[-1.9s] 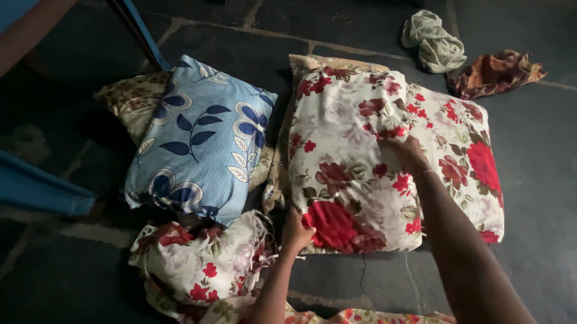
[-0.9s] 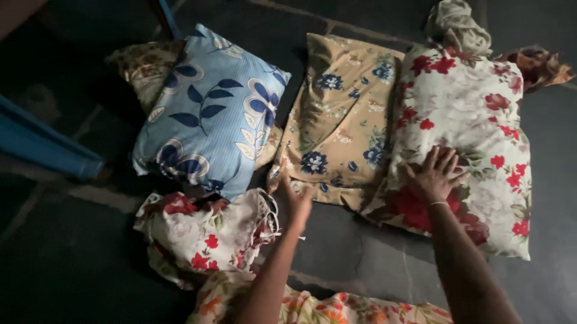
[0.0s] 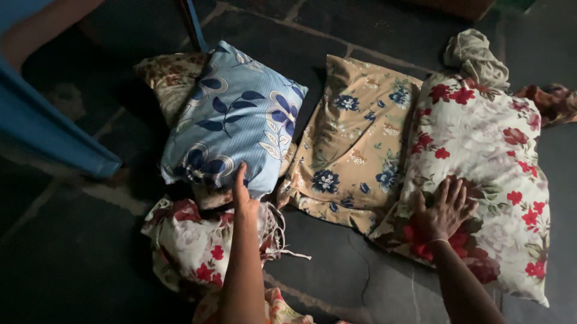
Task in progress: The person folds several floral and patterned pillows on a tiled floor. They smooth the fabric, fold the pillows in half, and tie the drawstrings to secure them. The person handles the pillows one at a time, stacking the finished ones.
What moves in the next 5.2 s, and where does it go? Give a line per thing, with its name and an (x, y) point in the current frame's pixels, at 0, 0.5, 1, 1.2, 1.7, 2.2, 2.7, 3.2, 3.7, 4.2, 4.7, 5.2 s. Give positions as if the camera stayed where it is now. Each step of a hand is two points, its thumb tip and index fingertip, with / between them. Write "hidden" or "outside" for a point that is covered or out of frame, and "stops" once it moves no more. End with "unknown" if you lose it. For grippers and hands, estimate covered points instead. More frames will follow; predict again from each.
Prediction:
blue leaf-patterned pillow: (234, 121) (252, 95) (343, 127) (348, 147) (339, 141) (343, 142) (341, 141) (344, 138) stops
left hand: (243, 166)/(245, 160) (285, 124)/(282, 111) (375, 189)/(373, 182) (363, 236)/(357, 216) (313, 208)/(313, 201) (301, 206)/(312, 197) (313, 208)/(317, 202) (317, 197)/(316, 192) (321, 193)/(318, 190) (323, 194)/(319, 191) (324, 196)/(319, 192) (319, 192)/(314, 189)
right hand: (418, 194)/(449, 179) (416, 196)/(444, 181) (416, 196)/(445, 181) (415, 197)/(444, 180) (402, 204)/(426, 186) (366, 230)/(369, 219) (350, 211)/(348, 214) (349, 204)/(346, 210) (339, 214)/(337, 193) (327, 218)/(330, 193) (308, 224)/(326, 191) (321, 211)/(321, 204)

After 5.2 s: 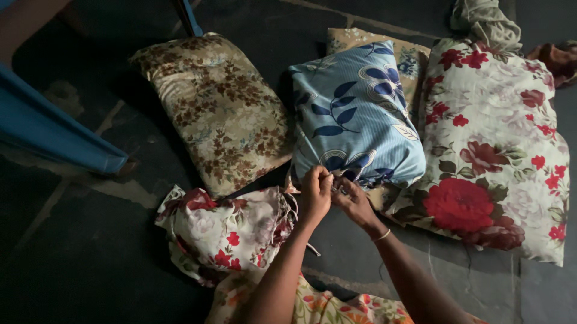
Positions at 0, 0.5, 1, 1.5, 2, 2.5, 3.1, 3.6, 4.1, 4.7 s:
right hand: (334, 195)/(333, 188) (332, 197)/(336, 198) (335, 194)/(334, 187) (340, 191)/(336, 189) (343, 192)/(338, 191) (343, 190)/(338, 190) (341, 193)/(337, 191) (344, 192)/(341, 191) (343, 194)/(341, 195) (336, 200)/(335, 201)

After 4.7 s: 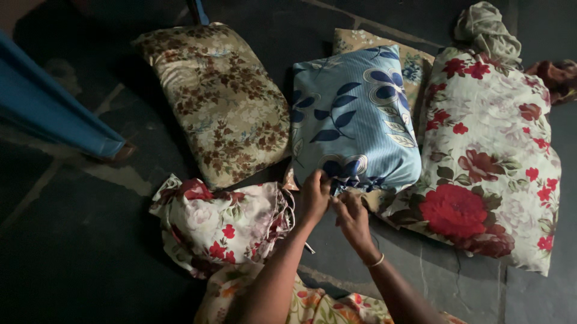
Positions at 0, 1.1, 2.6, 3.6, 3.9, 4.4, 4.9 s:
left hand: (328, 180)/(324, 174) (332, 184)/(325, 173) (330, 169)/(325, 169) (331, 182)/(330, 174) (326, 184)/(318, 180) (319, 194)/(326, 195) (315, 223)/(316, 221)
right hand: (336, 200)/(335, 201) (334, 201)/(331, 209) (349, 202)/(354, 191) (396, 198)/(403, 186) (434, 177)/(434, 179) (402, 204)/(410, 192) (425, 200)/(429, 188)

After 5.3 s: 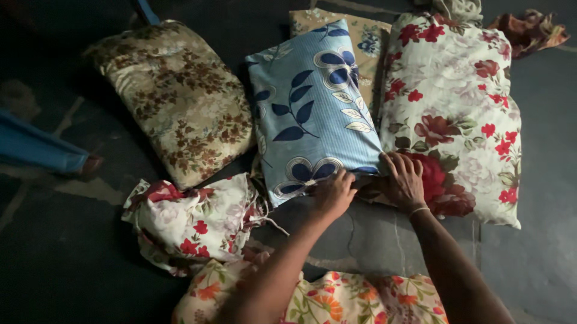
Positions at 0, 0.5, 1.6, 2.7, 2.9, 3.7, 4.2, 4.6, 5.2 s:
left hand: (356, 190)/(351, 181) (366, 180)/(361, 179) (354, 208)/(352, 207) (313, 183)/(315, 185) (312, 176)/(317, 179) (323, 183)/(326, 184) (319, 184)/(321, 185) (322, 188)/(324, 191) (340, 197)/(343, 203)
right hand: (379, 181)/(385, 156) (376, 181)/(383, 154) (376, 171)/(390, 151) (336, 199)/(339, 191) (335, 187)/(339, 186) (346, 194)/(358, 195) (344, 206)/(339, 199) (367, 200)/(365, 197) (333, 236)/(328, 232)

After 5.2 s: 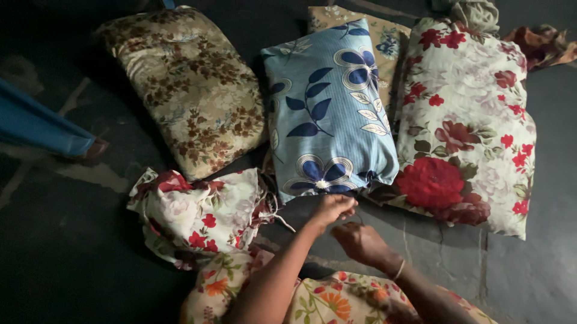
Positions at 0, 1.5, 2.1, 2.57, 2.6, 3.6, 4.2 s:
left hand: (351, 199)/(352, 205) (337, 186)/(336, 197) (321, 179)/(322, 182) (324, 180)/(324, 181) (324, 180)/(324, 182) (314, 183)/(315, 184) (302, 201)/(280, 196)
right hand: (342, 238)/(338, 234) (355, 200)/(350, 199) (352, 194)/(352, 202) (382, 177)/(383, 170) (386, 176)/(387, 170) (390, 185)/(392, 180) (387, 160)/(398, 155)

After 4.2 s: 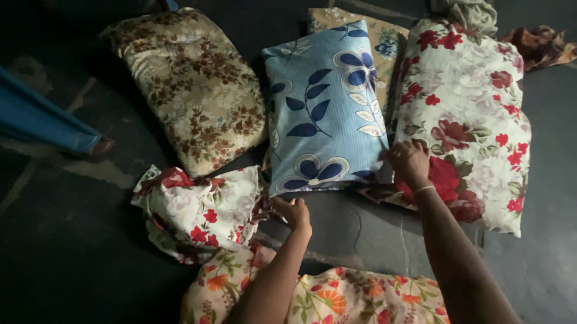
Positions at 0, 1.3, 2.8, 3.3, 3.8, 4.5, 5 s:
blue leaf-patterned pillow: (325, 110) (323, 105) (329, 117) (337, 115) (421, 48) (371, 143) (360, 151)
left hand: (299, 198)/(278, 193) (337, 160)/(300, 128) (331, 158)/(300, 129) (330, 162)/(300, 133) (294, 157)/(294, 155) (282, 153)/(261, 145) (276, 185)/(270, 182)
right hand: (381, 156)/(392, 152) (359, 108)/(370, 116) (368, 99)/(372, 101) (357, 107)/(353, 106) (414, 47)/(406, 37) (427, 126)/(457, 104) (434, 132)/(457, 123)

